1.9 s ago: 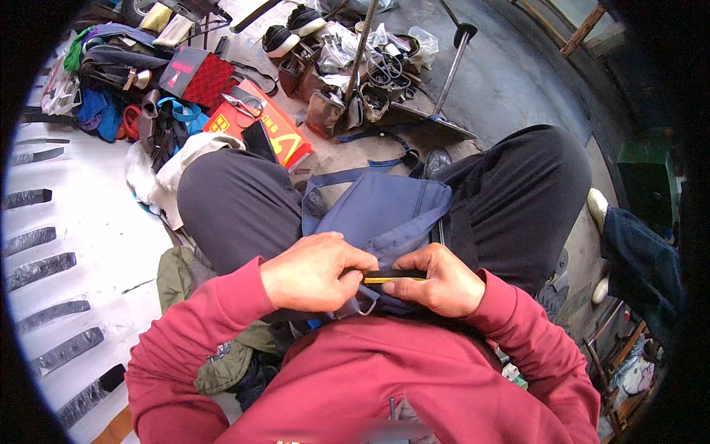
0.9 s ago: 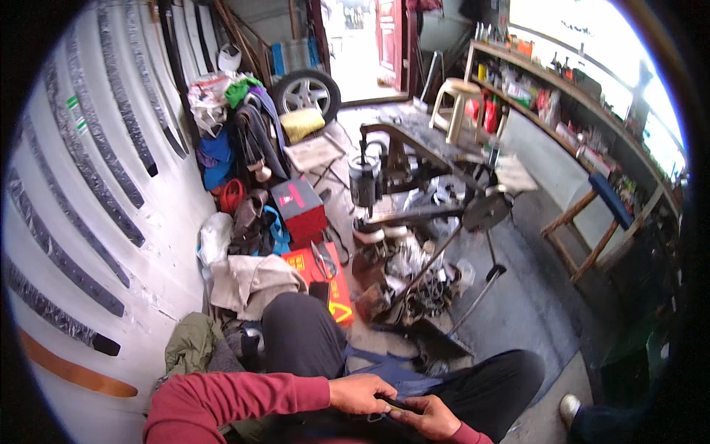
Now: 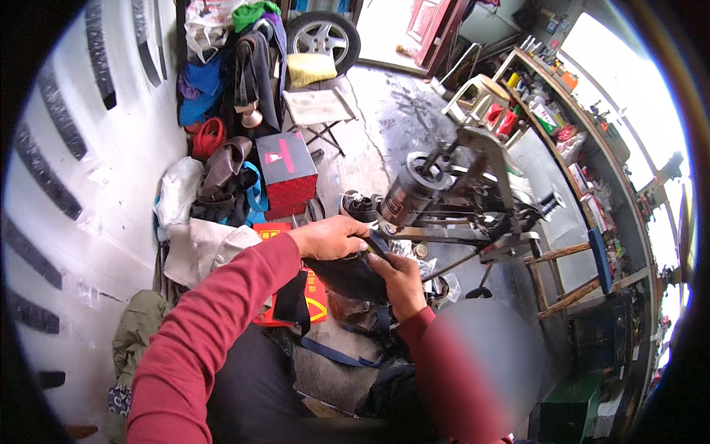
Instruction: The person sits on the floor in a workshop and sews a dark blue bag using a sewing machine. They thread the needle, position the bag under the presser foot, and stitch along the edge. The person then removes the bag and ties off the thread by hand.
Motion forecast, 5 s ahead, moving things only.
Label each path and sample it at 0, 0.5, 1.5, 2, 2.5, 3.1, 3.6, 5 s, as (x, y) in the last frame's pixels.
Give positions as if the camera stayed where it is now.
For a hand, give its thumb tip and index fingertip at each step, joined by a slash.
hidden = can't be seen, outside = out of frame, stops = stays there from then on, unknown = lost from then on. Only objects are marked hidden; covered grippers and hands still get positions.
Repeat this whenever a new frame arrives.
dark blue bag: (355, 272) (371, 253) (380, 264) (375, 263) (361, 281) (371, 296) (375, 299) (382, 341)
left hand: (364, 248)/(368, 245) (382, 230)/(392, 231) (379, 242)/(374, 214) (379, 247)/(370, 220) (354, 273)/(350, 250) (354, 303)/(338, 290) (360, 296)/(360, 283) (369, 329)/(367, 319)
right hand: (373, 257)/(367, 260) (392, 244)/(384, 241) (396, 243)/(391, 241) (393, 244)/(388, 246) (370, 270)/(362, 268) (371, 290)/(360, 287) (376, 296)/(370, 300) (380, 324)/(366, 329)

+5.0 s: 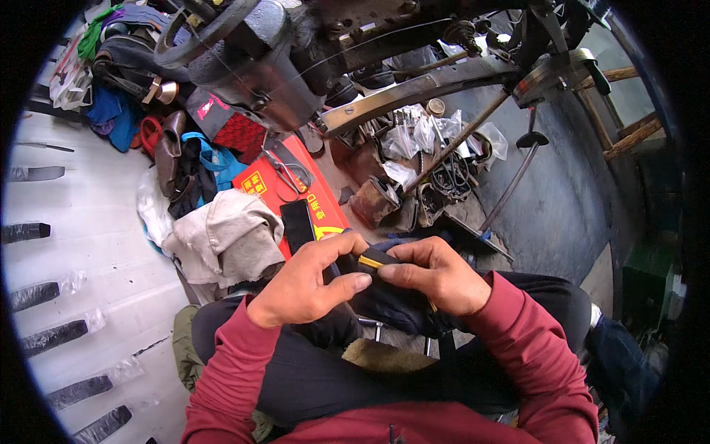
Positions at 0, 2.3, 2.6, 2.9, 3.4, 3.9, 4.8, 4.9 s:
dark blue bag: (394, 291) (391, 283) (389, 289) (396, 291) (387, 285) (347, 226) (348, 185) (349, 185)
left hand: (367, 282)/(365, 264) (362, 279)/(363, 261) (371, 282)/(377, 263) (370, 273)/(380, 267) (364, 264)/(368, 262) (310, 180)/(315, 184) (334, 130)/(346, 126) (333, 131)/(347, 123)
right hand: (382, 269)/(370, 276) (382, 280)/(378, 276) (384, 282)/(377, 280) (389, 280)/(376, 274) (385, 275)/(382, 272) (346, 193)/(347, 196) (402, 122)/(406, 91) (399, 122)/(399, 89)

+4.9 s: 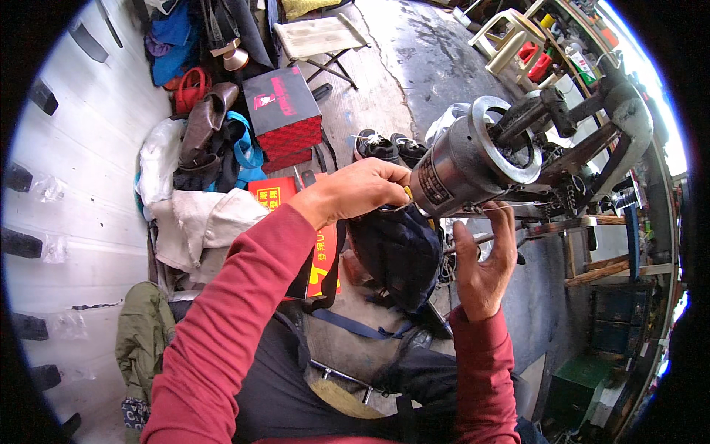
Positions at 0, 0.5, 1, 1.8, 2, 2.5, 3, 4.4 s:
dark blue bag: (397, 253) (396, 250) (398, 250) (399, 248) (400, 246) (395, 235) (340, 220) (345, 205)
thin sewing thread: hidden hidden hidden hidden hidden (514, 230) (462, 258) (456, 229)
left hand: (406, 204)/(419, 204) (411, 201)/(428, 201) (402, 203)/(419, 205) (407, 202)/(418, 199) (408, 203)/(410, 198) (393, 185)/(401, 167) (427, 205)/(426, 185) (444, 188)/(452, 179)
right hand: (464, 227)/(478, 206) (475, 189)/(480, 170) (488, 177)/(493, 170) (510, 193)/(511, 177) (516, 192)/(519, 177) (518, 241)/(512, 227) (462, 265)/(461, 254) (452, 243)/(442, 245)

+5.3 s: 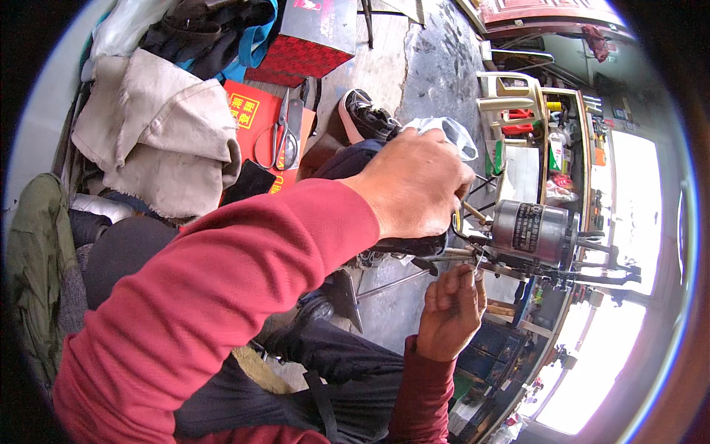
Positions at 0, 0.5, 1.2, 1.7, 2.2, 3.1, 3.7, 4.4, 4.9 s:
dark blue bag: (353, 166) (359, 173) (364, 160) (369, 162) (369, 160) (347, 168) (358, 163) (367, 174) (370, 170)
thin sewing thread: (479, 262) (456, 247) hidden hidden hidden hidden hidden hidden hidden
left hand: (449, 203)/(451, 193) (477, 224)/(486, 216) (469, 224)/(474, 206) (479, 212)/(495, 201) (466, 202)/(478, 193) (436, 231)/(431, 216) (471, 224)/(482, 206) (466, 212)/(472, 206) (460, 224)/(470, 211)
right hand: (474, 274)/(463, 267) (450, 252)/(439, 248) (431, 231)/(422, 228) (405, 216)/(413, 196) (419, 213)/(405, 215) (464, 246)/(452, 218) (459, 243)/(452, 236) (421, 234)/(407, 233) (437, 244)/(427, 239)

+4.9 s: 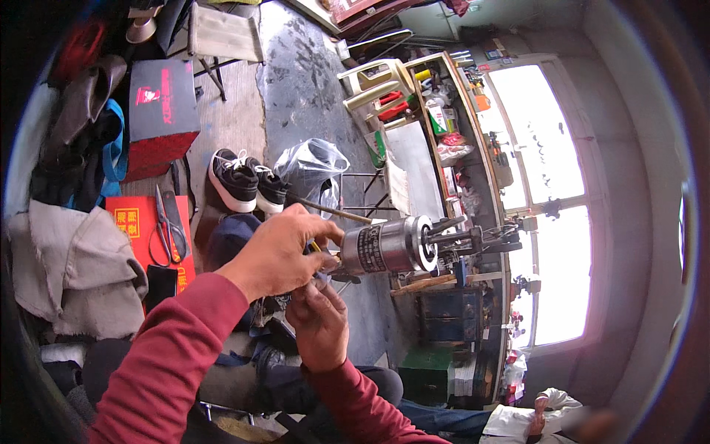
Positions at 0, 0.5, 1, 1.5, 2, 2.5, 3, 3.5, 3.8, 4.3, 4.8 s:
dark blue bag: (238, 244) (234, 249) (230, 246) (231, 248) (231, 236) (232, 243) (227, 245) (230, 241) (283, 269) stops
thin sewing thread: hidden (345, 278) (361, 283) (364, 280) (330, 270) hidden hidden hidden hidden (299, 300) (302, 304)
left hand: (328, 259)/(333, 244) (335, 251)/(345, 239) (335, 247)/(340, 238) (347, 247)/(358, 238) (339, 240)/(353, 237) (342, 242)/(361, 227) (332, 244)/(335, 242) (333, 244)/(331, 235) (327, 215)/(326, 209) (474, 216)/(475, 196) (453, 211)/(455, 209)
right hand: (314, 286)/(304, 285) (342, 296)/(327, 299) (362, 299)/(347, 301) (367, 294)/(352, 295) (328, 274)/(317, 272) (320, 266)/(317, 279) (316, 264)/(311, 281) (301, 280)/(293, 282) (289, 282)/(281, 290) (278, 286)/(267, 291) (277, 291)/(267, 297)

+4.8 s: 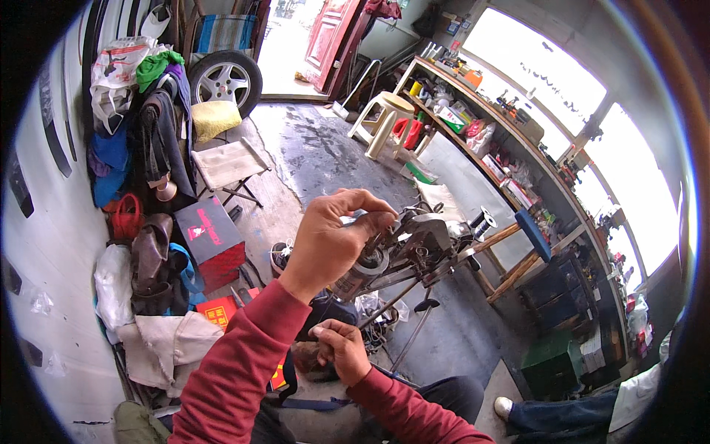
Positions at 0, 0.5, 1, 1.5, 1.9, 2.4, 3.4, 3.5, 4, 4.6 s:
thin sewing thread: (315, 327) (321, 328) (313, 322) (313, 353) (327, 355) (308, 348) (336, 348) (336, 348) (320, 354) (305, 399)
left hand: (385, 221)/(388, 217) (289, 163)/(297, 190) (177, 178)/(197, 200) (181, 276)/(194, 289) (185, 301)/(191, 318) (202, 334)/(209, 343) (173, 328)/(181, 339) (171, 328)/(179, 338) (253, 368)/(260, 380) (309, 407)/(317, 405)
right hand: (317, 328)/(312, 335) (319, 328)/(315, 335) (318, 324)/(304, 328) (325, 344)/(319, 351) (342, 354)/(336, 357) (320, 361)/(308, 349) (357, 354)/(346, 352) (359, 353)/(347, 352) (337, 369)/(325, 355) (307, 403)/(313, 399)

